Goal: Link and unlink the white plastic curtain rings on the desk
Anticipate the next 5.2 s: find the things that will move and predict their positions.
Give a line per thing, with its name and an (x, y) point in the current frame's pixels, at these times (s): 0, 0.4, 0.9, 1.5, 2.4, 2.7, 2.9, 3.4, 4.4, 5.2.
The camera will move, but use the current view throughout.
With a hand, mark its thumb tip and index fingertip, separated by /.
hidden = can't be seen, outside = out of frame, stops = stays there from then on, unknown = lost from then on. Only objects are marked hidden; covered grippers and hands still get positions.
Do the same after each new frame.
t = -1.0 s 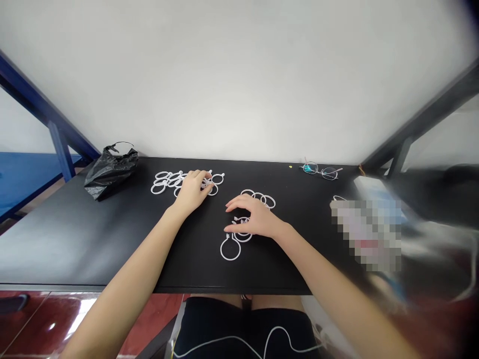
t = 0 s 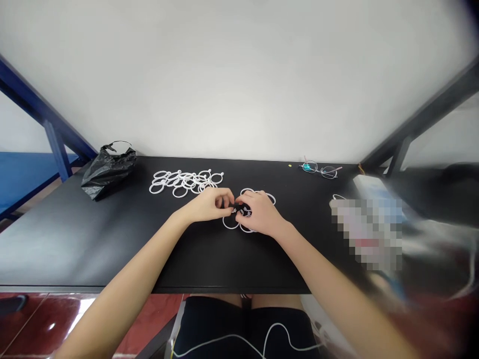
white plastic curtain ring: (231, 220) (229, 234) (231, 219) (227, 219) (224, 219) (224, 219) (224, 219) (224, 219) (218, 217) (220, 206)
white plastic curtain ring: hidden (246, 208) (243, 205) (242, 201) (242, 197) (240, 197) (241, 197) (232, 192) hidden hidden
left hand: (231, 210)/(232, 207) (232, 216)/(234, 210) (235, 213)/(233, 207) (240, 210)/(240, 207) (243, 204)/(247, 193) (241, 207)/(245, 194) (240, 209)/(245, 195) (235, 199)/(235, 188) (213, 186)/(212, 180) (229, 187)/(232, 188)
right hand: (239, 213)/(236, 208) (242, 206)/(235, 205) (246, 192)/(242, 194) (247, 188)/(247, 190) (246, 189)/(248, 190) (243, 189)/(243, 193) (243, 188)/(244, 195) (242, 189)/(243, 189) (228, 217)/(221, 212) (230, 207)/(229, 209)

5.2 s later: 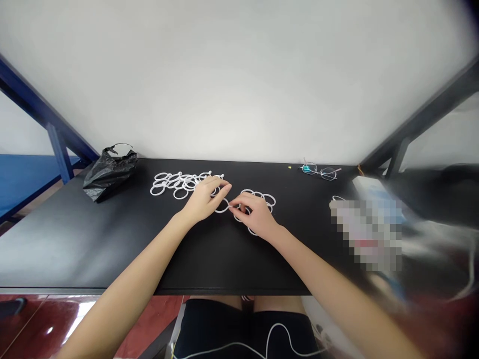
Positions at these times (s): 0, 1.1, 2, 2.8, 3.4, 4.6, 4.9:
white plastic curtain ring: (221, 205) (218, 191) hidden hidden hidden hidden hidden
white plastic curtain ring: (241, 214) (241, 214) (233, 212) (234, 198) (234, 192) (237, 201) (237, 201)
left hand: (229, 187)/(232, 188) (227, 188)/(221, 196) (216, 188)/(213, 186) (219, 182)/(215, 183) (236, 190)/(238, 191) (243, 207)/(242, 201) (243, 207)/(243, 202)
right hand: (230, 207)/(230, 209) (232, 204)/(232, 201) (232, 219)/(230, 219) (236, 204)/(231, 207) (237, 202)/(231, 205) (239, 196)/(239, 200) (239, 195)/(239, 200)

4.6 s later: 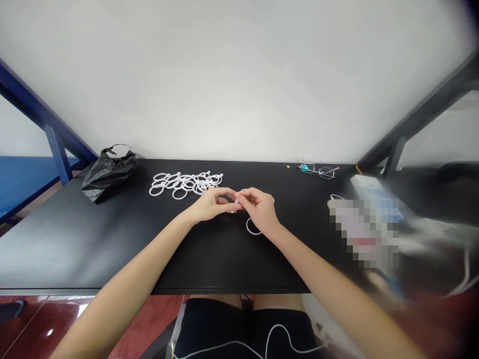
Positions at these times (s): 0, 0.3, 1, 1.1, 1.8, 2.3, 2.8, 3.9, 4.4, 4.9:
white plastic curtain ring: (235, 200) (235, 200) (236, 200) (236, 200) (214, 189) hidden hidden hidden hidden hidden
left hand: (241, 207)/(240, 201) (241, 207)/(241, 202) (241, 205)/(243, 203) (241, 205)/(243, 203) (221, 189)/(220, 184) (218, 190)/(217, 186) (218, 193)/(218, 186) (245, 212)/(243, 196) (246, 212)/(248, 195) (241, 203)/(241, 191)
right hand: (237, 196)/(237, 200) (237, 195)/(237, 200) (237, 195)/(239, 201) (237, 195)/(239, 201) (242, 203)/(241, 199) (247, 198)/(239, 199) (256, 194)/(243, 193) (242, 194)/(239, 192) (243, 197)/(234, 194) (239, 195)/(231, 192)

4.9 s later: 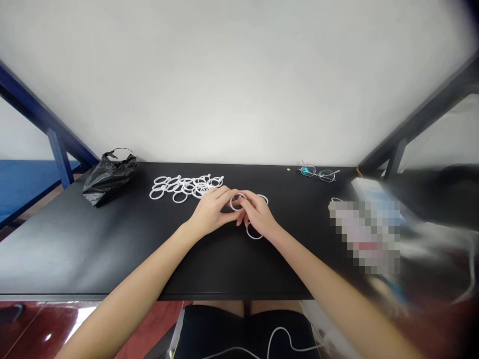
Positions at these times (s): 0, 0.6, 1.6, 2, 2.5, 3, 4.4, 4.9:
white plastic curtain ring: (238, 202) (227, 194) (213, 189) hidden hidden hidden hidden hidden
white plastic curtain ring: hidden hidden (245, 201) (238, 203) (236, 198) (241, 196) (237, 201) (224, 189)
left hand: (241, 207)/(242, 195) (237, 201)/(235, 192) (222, 191)/(216, 184) (219, 194)/(216, 189) (220, 196)/(218, 189) (223, 193)/(225, 184) (241, 209)/(244, 200) (230, 195)/(227, 182)
right hand: (239, 199)/(231, 196) (240, 199)/(236, 197) (240, 206)/(239, 202) (241, 209)/(233, 207) (238, 204)/(234, 203) (239, 194)/(242, 189) (240, 198)/(238, 200) (240, 197)/(239, 193)

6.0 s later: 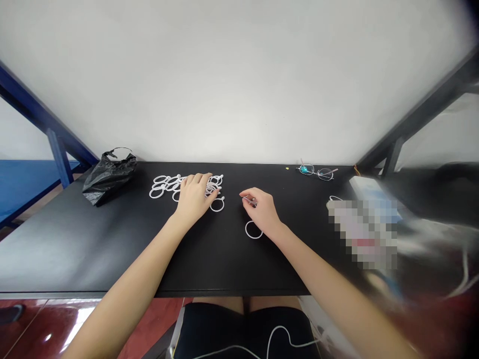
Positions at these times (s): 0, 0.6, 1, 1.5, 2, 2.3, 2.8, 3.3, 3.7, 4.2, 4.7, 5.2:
white plastic curtain ring: (251, 200) (239, 200) (228, 192) (229, 193) (229, 199) (229, 199) (229, 199) (214, 187) hidden hidden hidden hidden
white plastic curtain ring: hidden (253, 209) hidden hidden hidden hidden hidden hidden hidden hidden (246, 204) (242, 201)
left hand: (217, 188)/(214, 177) (242, 198)/(244, 195) (231, 185)/(229, 186) (231, 186)/(234, 186) (233, 191)/(228, 204) (233, 191)/(226, 205) (235, 194)/(231, 205) (227, 192)/(216, 188) (223, 197)/(215, 189) (222, 195)/(215, 188) (224, 191)/(218, 188) (227, 195)/(225, 193)
right hand: (246, 199)/(238, 198) (240, 192)/(241, 190) (231, 204)/(236, 192) (234, 201)/(235, 199) (231, 203)/(231, 203) (232, 202)/(234, 205) (232, 202)/(234, 206) (239, 192)/(242, 198) (240, 196)/(241, 201) (236, 203)/(236, 206) (241, 206)/(239, 201) (241, 204)/(237, 202)

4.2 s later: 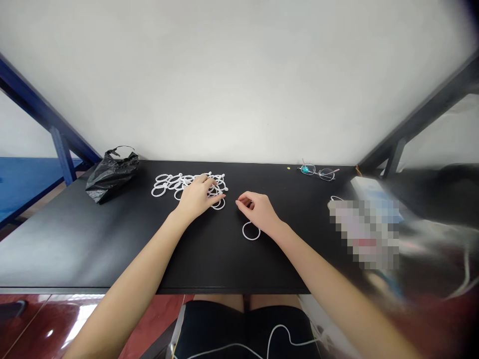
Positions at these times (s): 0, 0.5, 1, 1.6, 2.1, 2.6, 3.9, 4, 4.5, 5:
white plastic curtain ring: hidden (247, 203) (244, 200) (239, 201) (227, 195) (226, 193) (218, 194) hidden hidden hidden
white plastic curtain ring: (251, 230) (251, 230) (251, 230) (251, 230) (251, 230) (251, 230) (246, 228) (245, 223) (241, 209) (233, 203)
left hand: (223, 194)/(216, 187) (225, 190)/(220, 187) (229, 194)/(227, 192) (234, 198)/(233, 202) (229, 186)/(221, 196) (237, 191)/(234, 197) (225, 193)/(223, 193) (224, 193)/(223, 192) (221, 188)/(221, 187) (226, 195)/(229, 193)
right hand: (237, 202)/(237, 205) (242, 205)/(241, 200) (242, 203)/(238, 201) (240, 192)/(241, 193) (232, 205)/(235, 196) (236, 197)/(236, 195) (230, 212)/(236, 218) (230, 207)/(234, 212) (252, 208)/(241, 205) (243, 205)/(240, 205)

